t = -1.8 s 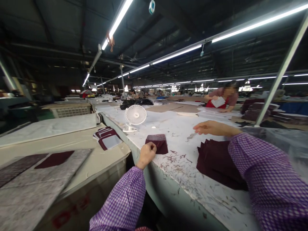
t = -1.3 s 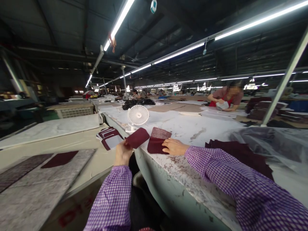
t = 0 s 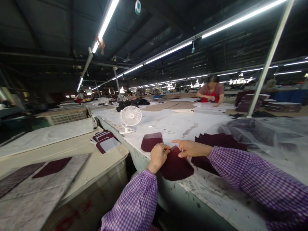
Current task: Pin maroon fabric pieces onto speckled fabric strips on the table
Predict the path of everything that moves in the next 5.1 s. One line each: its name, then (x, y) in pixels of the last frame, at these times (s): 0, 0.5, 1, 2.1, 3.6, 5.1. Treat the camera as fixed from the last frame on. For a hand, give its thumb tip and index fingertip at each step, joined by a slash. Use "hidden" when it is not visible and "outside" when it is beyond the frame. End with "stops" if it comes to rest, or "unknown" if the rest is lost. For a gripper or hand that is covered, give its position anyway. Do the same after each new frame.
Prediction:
maroon fabric piece: (176, 164) (176, 167) (177, 169) (173, 168) hidden (218, 141)
left hand: (168, 151)/(171, 150) (170, 153)/(174, 153) (171, 153)/(174, 156) (159, 155)/(162, 159) (148, 148)/(150, 148) unknown
right hand: (179, 155)/(171, 144) (180, 149)/(177, 151) (179, 152)/(179, 154) (174, 156)/(164, 156) unknown

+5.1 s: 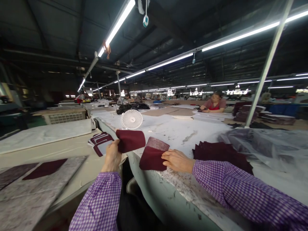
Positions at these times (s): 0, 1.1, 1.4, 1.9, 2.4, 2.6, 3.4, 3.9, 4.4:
maroon fabric piece: hidden (169, 174) (164, 174) (174, 168) (174, 168) (174, 168) (174, 169) (171, 169) (169, 170)
right hand: (164, 163)/(162, 161) (162, 163)/(159, 159) (168, 159)/(164, 157) (177, 152)/(175, 153) (177, 152)/(173, 153) (177, 152)/(174, 154) (177, 152)/(174, 154) (176, 157)/(170, 160) (173, 158)/(162, 157)

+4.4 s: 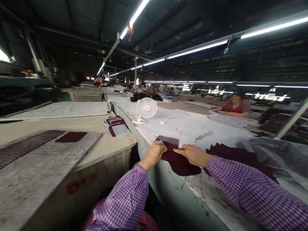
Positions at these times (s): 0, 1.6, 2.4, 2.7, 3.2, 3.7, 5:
maroon fabric piece: (181, 162) hidden (240, 156) stops
maroon fabric piece: (168, 142) (168, 146) (167, 142) (168, 144) (151, 135) hidden (184, 167)
left hand: (165, 149)/(168, 152) (164, 153)/(168, 149) (164, 138)/(160, 148) (163, 139)/(157, 148) (141, 130)/(145, 131) unknown

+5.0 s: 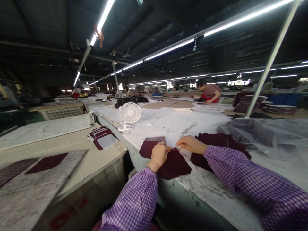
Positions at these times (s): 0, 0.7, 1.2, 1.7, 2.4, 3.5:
left hand: (170, 150)/(172, 153) (169, 150)/(174, 152) (169, 151)/(174, 153) (158, 151)/(160, 155) (154, 150)/(157, 151) (156, 158)/(158, 155)
right hand: (180, 146)/(177, 147) (178, 147)/(178, 150) (181, 146)/(175, 149) (178, 153)/(171, 155) (174, 152)/(163, 152) (179, 150)/(165, 152)

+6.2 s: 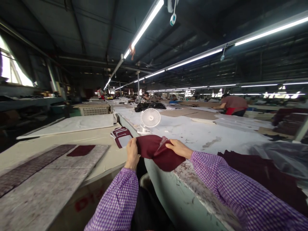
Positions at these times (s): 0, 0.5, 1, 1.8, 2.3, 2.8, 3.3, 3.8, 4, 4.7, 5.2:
maroon fabric piece: (148, 146) (145, 147) (143, 147) (129, 159) (173, 173) (160, 153) (189, 173) (197, 184) (191, 184) (197, 180) (196, 180)
maroon fabric piece: (169, 157) (164, 174) (164, 171) (175, 147) (180, 154) (178, 155) (175, 152) stops
right hand: (166, 144)/(168, 147) (159, 147)/(161, 149) (158, 146)/(159, 149) (178, 138)/(176, 143) (180, 149)/(183, 148) (185, 159)/(181, 159) (182, 157)/(178, 157) (201, 172)/(187, 160) (196, 171)/(186, 161) (201, 159)/(196, 160) (201, 161)/(199, 162)

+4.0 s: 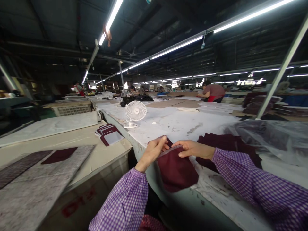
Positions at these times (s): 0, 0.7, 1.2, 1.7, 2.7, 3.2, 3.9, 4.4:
maroon fabric piece: (176, 169) (182, 164) stops
left hand: (166, 138)/(170, 144) (176, 151)/(178, 150) (176, 152)/(178, 149) (173, 149)/(177, 149) (173, 150)/(178, 153) (167, 152)/(170, 152) (163, 152)/(168, 151) (163, 151)/(167, 152)
right hand: (179, 156)/(171, 148) (185, 145)/(181, 146) (185, 147)/(183, 148) (184, 146)/(183, 148) (188, 145)/(183, 147) (183, 149)/(177, 150) (185, 152)/(174, 152) (182, 152)/(168, 152)

